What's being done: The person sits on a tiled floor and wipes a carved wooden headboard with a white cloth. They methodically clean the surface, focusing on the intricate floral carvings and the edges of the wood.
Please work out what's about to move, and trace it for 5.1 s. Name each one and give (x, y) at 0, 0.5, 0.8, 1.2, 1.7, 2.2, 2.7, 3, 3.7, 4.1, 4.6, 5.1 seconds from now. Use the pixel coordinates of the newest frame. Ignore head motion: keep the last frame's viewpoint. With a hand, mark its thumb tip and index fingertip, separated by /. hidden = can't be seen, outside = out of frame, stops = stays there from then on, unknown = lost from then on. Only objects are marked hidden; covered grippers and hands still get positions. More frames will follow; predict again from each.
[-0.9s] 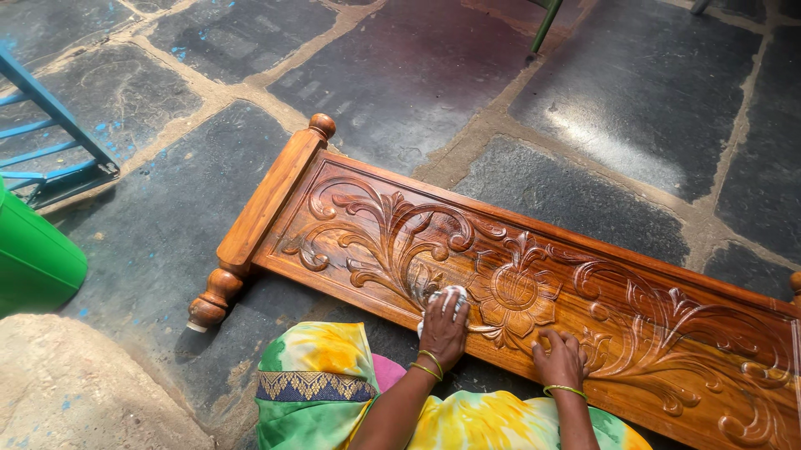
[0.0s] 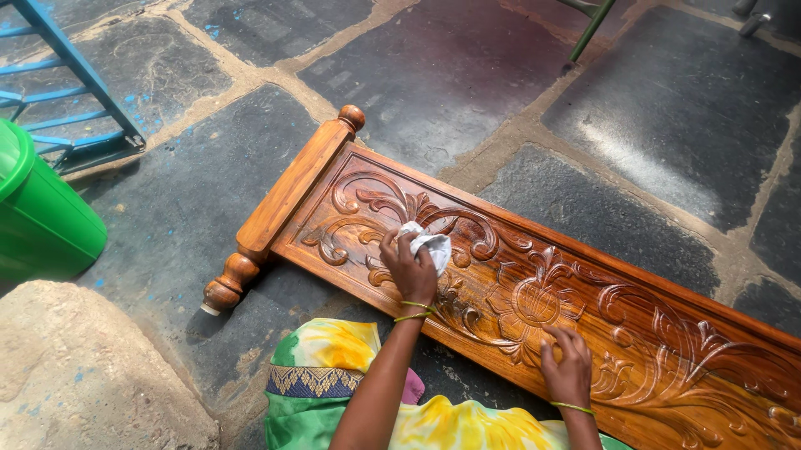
white patterned cloth: (427, 246) (412, 264) (384, 289) (337, 262) (208, 233) (241, 257) (257, 201) (301, 145) (289, 222) (319, 266) (330, 258) (346, 162)
left hand: (420, 247)/(415, 236) (293, 249)/(282, 236) (221, 259)/(219, 272) (203, 263)/(209, 278) (184, 269)/(181, 271) (186, 266)/(185, 266) (189, 264)/(188, 264) (191, 264)/(189, 264) (189, 270)/(187, 270) (192, 272)/(190, 274) stops
right hand: (543, 343)/(547, 327) (381, 304)/(381, 268) (396, 324)/(385, 312) (339, 291)/(324, 276) (221, 265)/(205, 251) (263, 272)/(253, 272) (240, 229)/(233, 211) (292, 170)/(289, 152) (289, 252)/(280, 235) (338, 294)/(322, 287) (326, 299)/(318, 278) (347, 187)/(339, 174)

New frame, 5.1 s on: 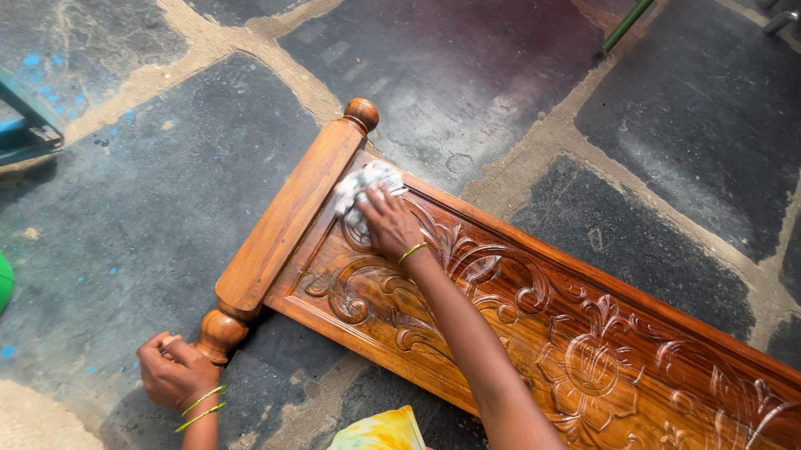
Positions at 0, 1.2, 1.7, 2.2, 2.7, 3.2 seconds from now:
white patterned cloth: (367, 189) (684, 326) (513, 327) (694, 384) (696, 355) (594, 290)
right hand: (368, 221)/(357, 203) (660, 335)/(673, 316) (500, 374)/(498, 342) (688, 421)/(680, 399) (725, 357)/(731, 345) (565, 283)/(568, 263)

